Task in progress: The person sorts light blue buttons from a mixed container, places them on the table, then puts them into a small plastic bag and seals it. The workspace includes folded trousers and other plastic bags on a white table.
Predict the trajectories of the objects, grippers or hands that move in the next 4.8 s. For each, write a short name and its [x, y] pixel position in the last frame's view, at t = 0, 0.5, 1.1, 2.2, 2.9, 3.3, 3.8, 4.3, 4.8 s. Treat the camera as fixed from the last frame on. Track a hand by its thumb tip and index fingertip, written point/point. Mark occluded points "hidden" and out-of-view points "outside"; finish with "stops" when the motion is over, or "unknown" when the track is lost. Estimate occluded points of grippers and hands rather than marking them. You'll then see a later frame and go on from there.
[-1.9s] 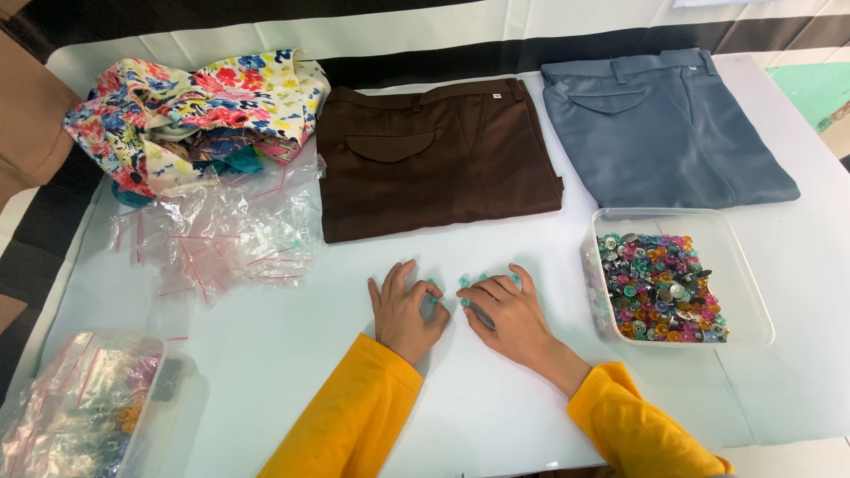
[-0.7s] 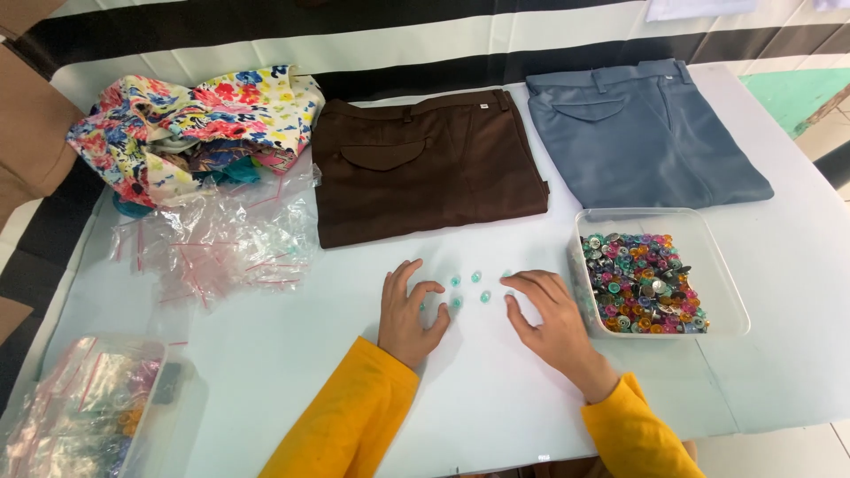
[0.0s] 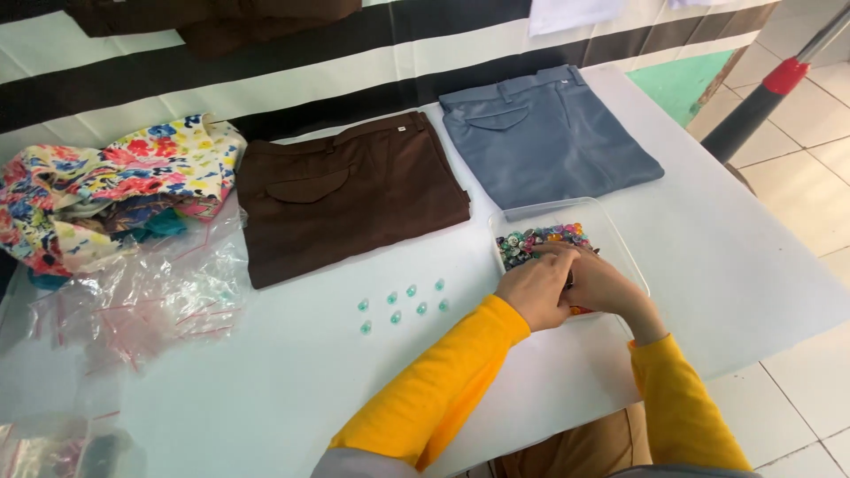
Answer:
light blue button: hidden hidden hidden hidden hidden hidden [576, 238] [580, 243] [445, 302]
left hand: [564, 304]/[569, 265] [532, 282]/[528, 257] [555, 271]/[543, 249] [556, 263]/[558, 242] [555, 262]/[552, 238] [569, 268]/[566, 259] [564, 264]/[555, 260] [559, 250]/[547, 264] [377, 322]/[380, 311]
right hand: [547, 298]/[534, 254] [544, 291]/[537, 261] [571, 252]/[559, 240] [575, 257]/[564, 241] [585, 258]/[566, 233] [587, 258]/[564, 237] [580, 253]/[562, 230] [579, 253]/[567, 228] [450, 308]/[436, 300]

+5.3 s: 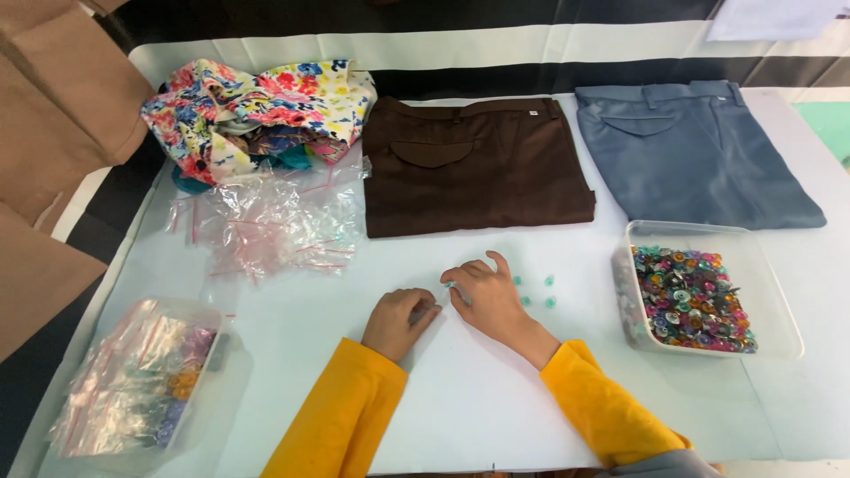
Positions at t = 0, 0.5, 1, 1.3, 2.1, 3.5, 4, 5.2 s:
small clear zip bag: hidden hidden hidden hidden hidden [330, 261] [366, 294] [386, 313]
left hand: [436, 308]/[432, 301] [443, 308]/[437, 295] [442, 312]/[436, 295] [441, 311]/[434, 293] [403, 352]/[393, 329] [340, 274]/[335, 273] [369, 304]/[364, 303] [380, 313]/[378, 296]
right hand: [455, 288]/[446, 281] [456, 287]/[444, 275] [472, 294]/[468, 280] [462, 307]/[461, 300] [430, 363]/[428, 354] [347, 271]/[340, 269] [371, 301]/[370, 302] [428, 288]/[432, 283]

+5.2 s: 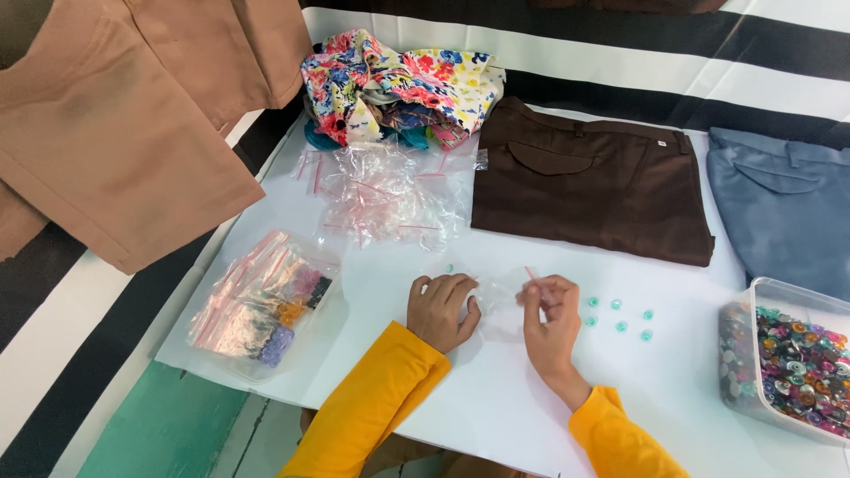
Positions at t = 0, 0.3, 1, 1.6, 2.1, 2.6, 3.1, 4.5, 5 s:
small clear zip bag: [481, 303] [449, 280] [500, 293] [606, 308] [592, 309] [596, 304] [575, 289] [582, 309] [591, 306]
small clear zip bag: [521, 288] [487, 211] [481, 207] stops
left hand: [475, 301]/[477, 284] [439, 286]/[445, 275] [490, 304]/[491, 288] [614, 322]/[621, 292] [603, 323]/[608, 308] [601, 311]/[604, 307] [569, 276]/[552, 267] [576, 323]/[580, 303] [585, 319]/[584, 301]
right hand: [535, 289]/[540, 285] [480, 236]/[490, 237] [535, 297]/[532, 290] [641, 307]/[623, 298] [618, 305]/[612, 300] [628, 309]/[625, 292] [600, 303]/[599, 285] [609, 301]/[598, 295] [602, 304]/[621, 297]

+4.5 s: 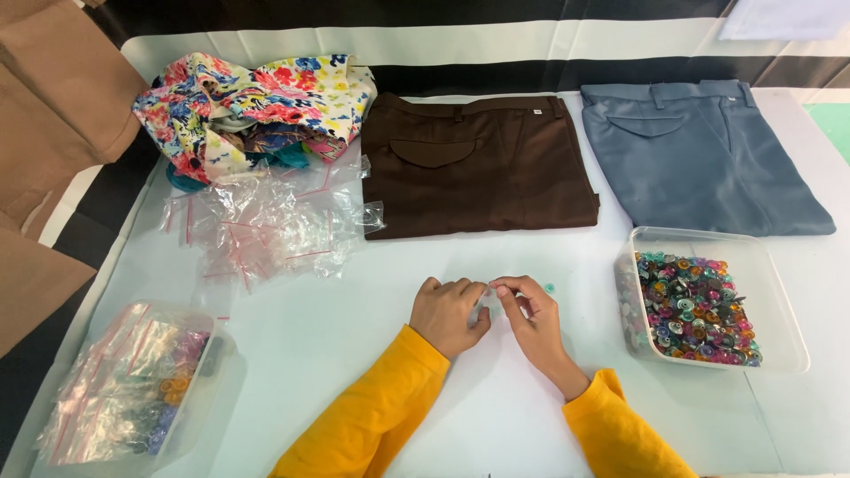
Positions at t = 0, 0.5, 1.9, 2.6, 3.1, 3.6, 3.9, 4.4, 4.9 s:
small clear zip bag: [483, 300] [490, 296] [482, 289] [480, 288] [489, 301] [595, 305] [505, 297] [472, 289] [497, 312]
left hand: [483, 314]/[484, 292] [488, 309]/[486, 291] [471, 296]/[470, 295] [473, 299]/[476, 259] [493, 315]/[497, 266] [590, 315]/[619, 279] [505, 302]/[515, 265] [476, 298]/[476, 263] [507, 331]/[504, 288]
right hand: [502, 288]/[491, 284] [498, 292]/[512, 281] [489, 298]/[484, 286] [489, 316]/[490, 308] [509, 316]/[499, 311] [670, 315]/[661, 290] [589, 303]/[581, 290] [543, 310]/[529, 283] [547, 303]/[552, 289]

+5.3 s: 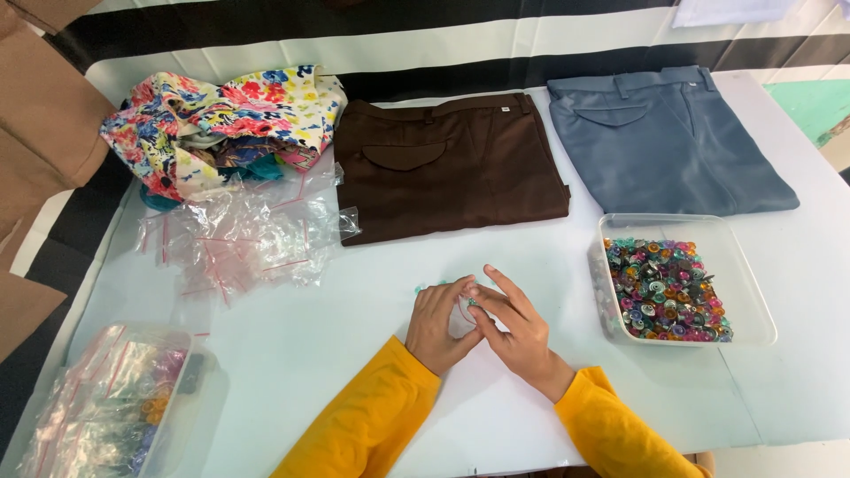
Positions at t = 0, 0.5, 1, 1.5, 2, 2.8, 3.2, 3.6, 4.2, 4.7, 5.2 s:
small clear zip bag: [465, 311] [444, 292] [379, 263] [455, 300] [372, 263] [472, 317] [469, 321] [472, 322] [410, 293] [380, 275] [466, 316]
light blue button: [445, 306] [445, 306] [445, 306] [445, 306] [445, 306] [445, 306] [445, 306] [445, 306] [445, 306] [445, 306] [472, 304]
light blue button: [486, 311] [453, 329] [470, 319] [487, 309] hidden hidden hidden hidden hidden hidden hidden
left hand: [481, 322]/[472, 278] [463, 297]/[440, 257] [396, 258]/[367, 238] [466, 308]/[456, 276] [393, 258]/[359, 236] [485, 330]/[482, 286] [487, 332]/[477, 285] [489, 330]/[477, 285] [433, 282]/[400, 252] [402, 261]/[367, 241] [481, 325]/[474, 285]
right hand: [473, 305]/[471, 293] [486, 281]/[465, 271] [444, 350]/[425, 344] [487, 312]/[484, 295] [496, 291]/[498, 241] [502, 299]/[500, 293] [475, 317]/[475, 310] [473, 323]/[475, 311] [472, 309]/[468, 277] [475, 309]/[457, 304] [479, 316]/[470, 307]

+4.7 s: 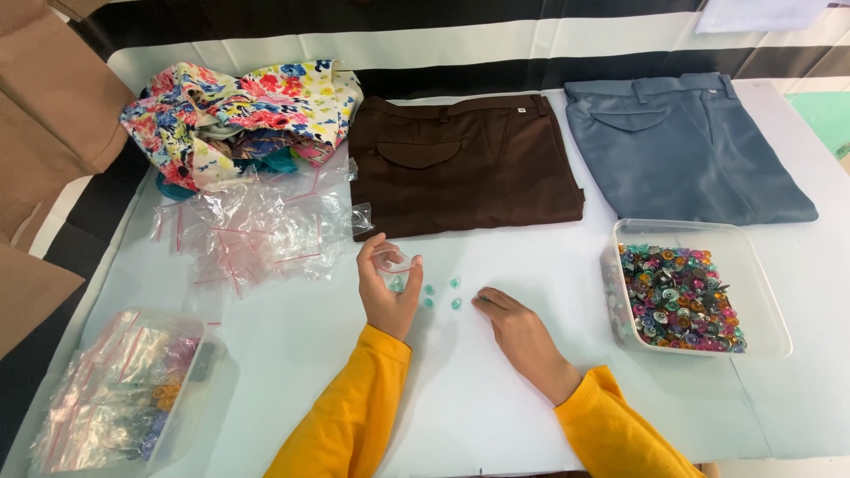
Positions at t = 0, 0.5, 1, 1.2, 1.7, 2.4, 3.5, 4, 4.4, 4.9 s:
small clear zip bag: [394, 271] [479, 315] [465, 316] [460, 310] [400, 274] [468, 307] [412, 285] [393, 270] [448, 295] [462, 305]
light blue button: [429, 289] [429, 289] [429, 289] [429, 289] [429, 289] [429, 289] hidden hidden [494, 276] [478, 311]
light blue button: [428, 303] [428, 303] [428, 303] [428, 303] [428, 303] [492, 302] hidden hidden hidden hidden
light blue button: [454, 283] [454, 283] [480, 307] hidden hidden hidden hidden hidden hidden hidden
light blue button: [456, 304] [485, 304] hidden hidden hidden hidden hidden hidden hidden hidden
left hand: [417, 258]/[384, 237] [493, 326]/[488, 285] [482, 319]/[472, 274] [480, 319]/[465, 271] [421, 262]/[393, 239] [480, 314]/[473, 282] [432, 273]/[403, 247] [417, 255]/[381, 237] [468, 298]/[451, 262] [477, 313]/[462, 270]
right hand: [487, 309]/[470, 303] [493, 316]/[485, 306] [479, 329]/[464, 310] [473, 334]/[466, 304] [451, 307]/[438, 281] [497, 311]/[496, 304] [445, 313]/[440, 278] [444, 313]/[427, 312] [495, 279]/[492, 273] [452, 321]/[463, 277]

